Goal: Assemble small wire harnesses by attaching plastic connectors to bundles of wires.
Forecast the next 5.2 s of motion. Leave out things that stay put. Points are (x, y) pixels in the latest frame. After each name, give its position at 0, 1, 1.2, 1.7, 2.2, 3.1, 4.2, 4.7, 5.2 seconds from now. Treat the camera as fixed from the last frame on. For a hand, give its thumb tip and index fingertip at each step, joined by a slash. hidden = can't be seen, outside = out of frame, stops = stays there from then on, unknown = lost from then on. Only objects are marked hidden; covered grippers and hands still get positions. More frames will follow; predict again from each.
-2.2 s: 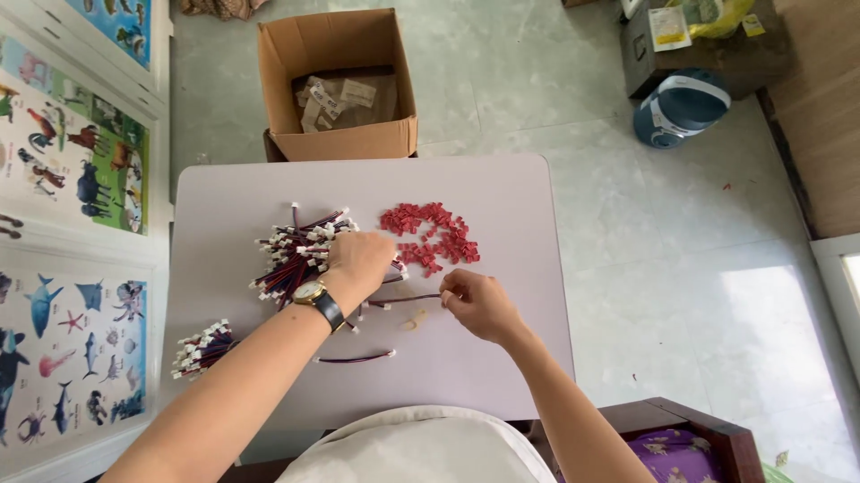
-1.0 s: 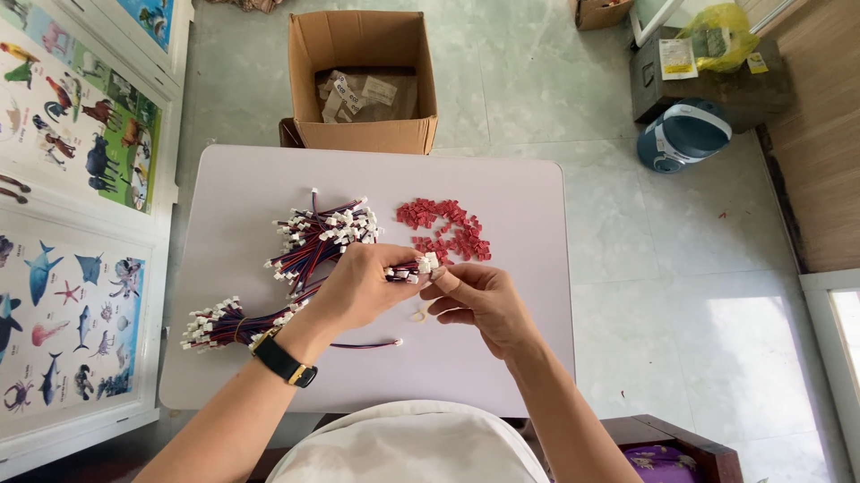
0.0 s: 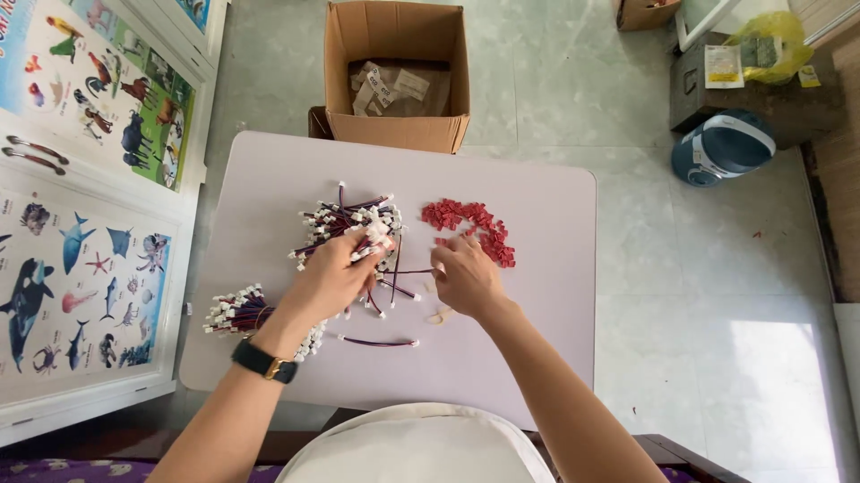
bunch of wires with white connectors: (372, 240) (456, 254) (441, 232) (436, 248) (410, 280) (410, 224) (400, 237) (404, 247) (388, 241)
left hand: (380, 255)/(381, 268) (450, 260)/(455, 253) (455, 249)/(453, 253) (447, 258)/(451, 260) (411, 292)/(413, 283) (427, 248)/(412, 247) (428, 260)/(422, 258) (420, 263)/(418, 255) (398, 263)/(389, 253)
right hand: (439, 272)/(438, 267) (466, 255)/(462, 252) (462, 250)/(457, 248) (459, 255)/(452, 259) (431, 277)/(423, 278) (450, 235)/(428, 236) (437, 241)/(429, 257) (432, 231)/(430, 239) (438, 233)/(431, 233)

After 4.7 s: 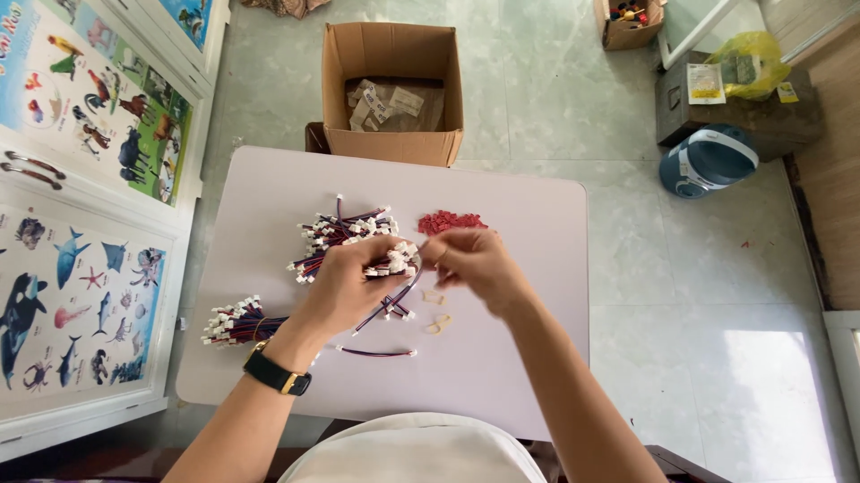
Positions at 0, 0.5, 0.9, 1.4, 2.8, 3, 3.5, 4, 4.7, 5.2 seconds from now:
bunch of wires with white connectors: (396, 259) (381, 253) (444, 257) (445, 269) (347, 248) (327, 250) (442, 254) (430, 238) (453, 251) (440, 250)
red and blue wire with white ends: (392, 301) (396, 284) (457, 277) hidden hidden hidden hidden hidden hidden hidden
red and blue wire with white ends: hidden hidden hidden hidden (383, 287) (385, 285) (447, 289) (450, 281) hidden hidden
left hand: (413, 275)/(410, 266) (392, 275)/(382, 265) (425, 266)/(426, 257) (452, 285)/(452, 280) (374, 261)/(367, 271) (351, 257)/(350, 288) (424, 259)/(425, 257) (422, 257)/(417, 250) (472, 265)/(463, 266) (469, 270)/(452, 278)
right hand: (424, 243)/(422, 251) (431, 244)/(423, 244) (497, 277)/(490, 271) (467, 279)/(472, 263) (405, 272)/(412, 272) (401, 294)/(406, 289) (465, 303)/(468, 294) (476, 273)/(472, 267) (477, 255)/(469, 257) (474, 266)/(469, 268)

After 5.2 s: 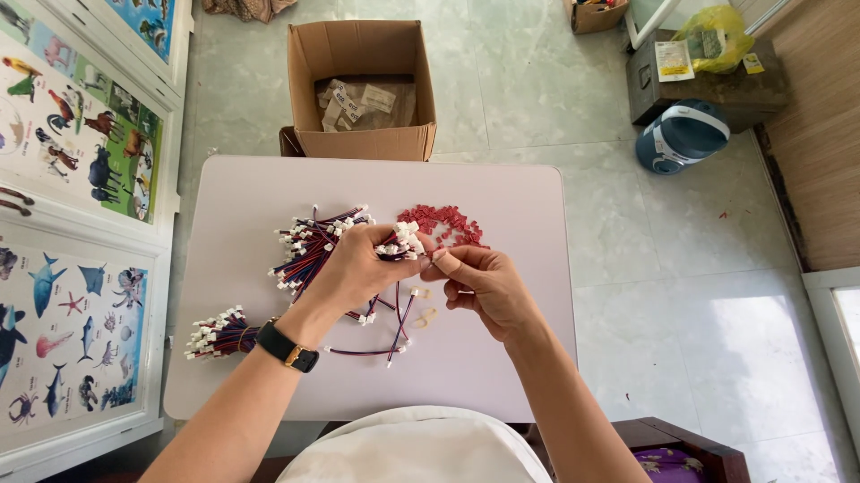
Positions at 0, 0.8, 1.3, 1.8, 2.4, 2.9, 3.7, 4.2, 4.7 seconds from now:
bunch of wires with white connectors: (403, 243) (361, 237) (418, 242) (431, 232) (410, 251) (412, 257) (426, 251) (407, 253) (405, 262)
red and blue wire with white ends: (398, 302) (398, 302) (440, 298) hidden hidden hidden hidden hidden hidden
left hand: (431, 261)/(414, 270) (383, 252)/(377, 261) (409, 256)/(406, 250) (446, 248)/(436, 245) (420, 269)/(422, 256) (429, 274)/(421, 270) (409, 264)/(406, 255) (428, 266)/(414, 275) (418, 273)/(417, 270)
right hand: (439, 257)/(436, 260) (410, 267)/(412, 263) (462, 266)/(463, 259) (447, 249)/(446, 249) (442, 259)/(433, 252) (440, 261)/(435, 265) (428, 299)/(430, 294) (432, 264)/(430, 265) (434, 262)/(437, 251)

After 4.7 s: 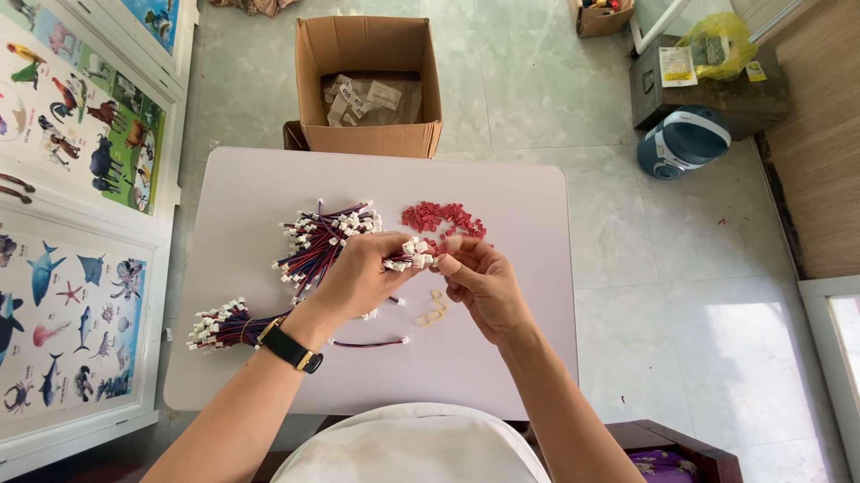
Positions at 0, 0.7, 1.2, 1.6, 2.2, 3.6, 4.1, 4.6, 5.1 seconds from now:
bunch of wires with white connectors: (411, 256) (403, 261) (396, 257) (353, 237) (417, 235) (419, 259) (360, 234) (444, 237) (428, 232)
red and blue wire with white ends: hidden hidden hidden (382, 281) (403, 286) hidden hidden hidden hidden
red and blue wire with white ends: hidden hidden hidden hidden hidden hidden (375, 296) (434, 273) (426, 267)
left hand: (424, 267)/(423, 264) (419, 269)/(418, 266) (415, 263)/(416, 260) (360, 246)/(364, 242) (409, 251)/(403, 246) (434, 272)/(426, 274) (376, 246)/(377, 263) (423, 248)/(427, 238) (445, 249)/(432, 251)
right hand: (440, 256)/(443, 246) (435, 250)/(425, 260) (428, 246)/(418, 256) (401, 251)/(403, 244) (442, 287)/(446, 280) (445, 259)/(436, 264) (394, 294)/(394, 293) (454, 279)/(447, 279) (434, 260)/(430, 259)

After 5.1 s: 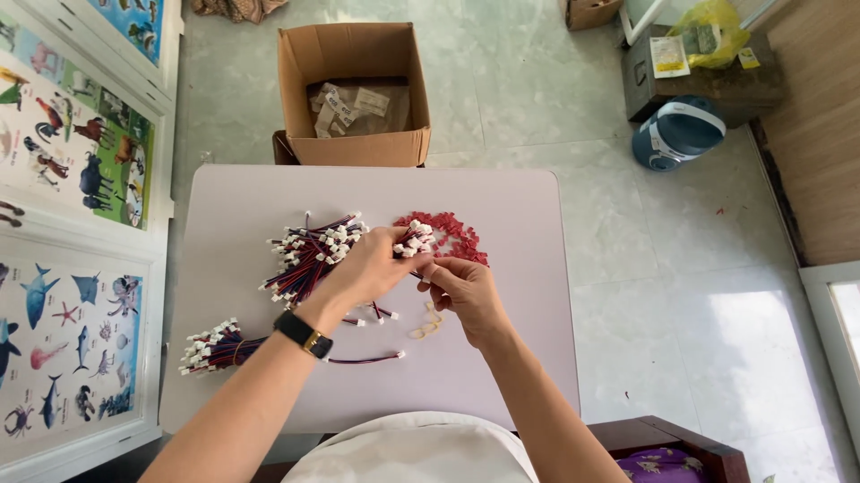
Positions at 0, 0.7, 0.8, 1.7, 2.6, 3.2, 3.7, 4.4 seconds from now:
bunch of wires with white connectors: (415, 240) (403, 268) (406, 269) (307, 258) (435, 244) (413, 265) (414, 273) (395, 278)
red and blue wire with white ends: hidden hidden hidden (372, 297) (438, 271) hidden hidden hidden
left hand: (432, 257)/(420, 259) (417, 285)/(411, 277) (418, 285)/(410, 281) (334, 259)/(335, 291) (445, 260)/(436, 257) (434, 285)/(417, 285) (427, 286)/(419, 284) (414, 286)/(407, 286)
right hand: (423, 267)/(419, 266) (436, 268)/(427, 275) (435, 265)/(428, 274) (387, 311)/(391, 305) (454, 255)/(445, 263) (440, 278)/(447, 259) (440, 275)/(433, 282) (430, 273)/(422, 279)

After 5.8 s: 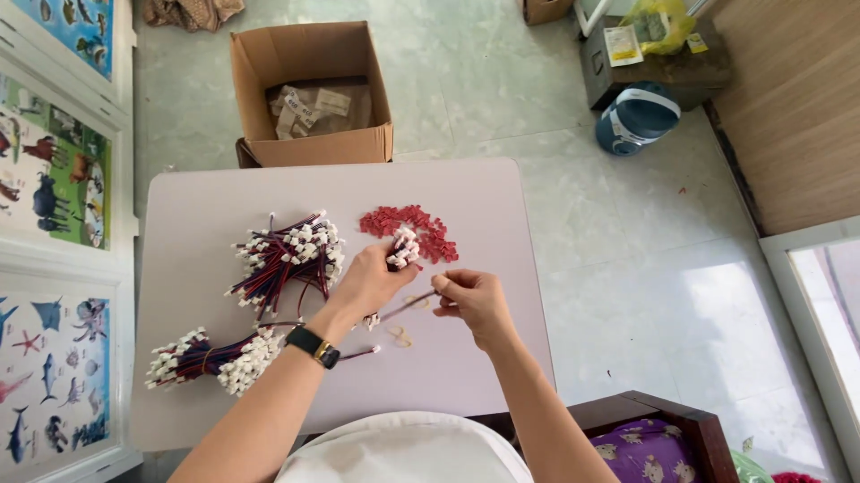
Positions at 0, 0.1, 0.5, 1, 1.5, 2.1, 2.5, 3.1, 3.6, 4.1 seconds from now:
bunch of wires with white connectors: (403, 250) (396, 248) (377, 269) (335, 267) (379, 289) (383, 301) (365, 305) (218, 302) (404, 253) (371, 268)
red and blue wire with white ends: (407, 306) (404, 289) hidden hidden hidden hidden hidden hidden hidden hidden
red and blue wire with white ends: (279, 323) (279, 323) (279, 323) (279, 323) (279, 323) (279, 323) (279, 323) (285, 329) (367, 322) hidden
left hand: (419, 272)/(410, 268) (418, 274)/(408, 267) (391, 282)/(385, 281) (368, 271)/(333, 302) (398, 297)/(385, 311) (397, 312)/(393, 316) (374, 314)/(364, 323) (248, 307)/(250, 319) (396, 265)/(388, 262) (391, 280)/(371, 284)
right hand: (433, 279)/(435, 280) (425, 275)/(430, 276) (412, 260)/(413, 257) (418, 336)/(416, 328) (490, 332)/(481, 306) (411, 299)/(407, 302) (392, 298)/(385, 299) (320, 338)/(326, 333) (387, 322)/(389, 316) (403, 272)/(401, 279)

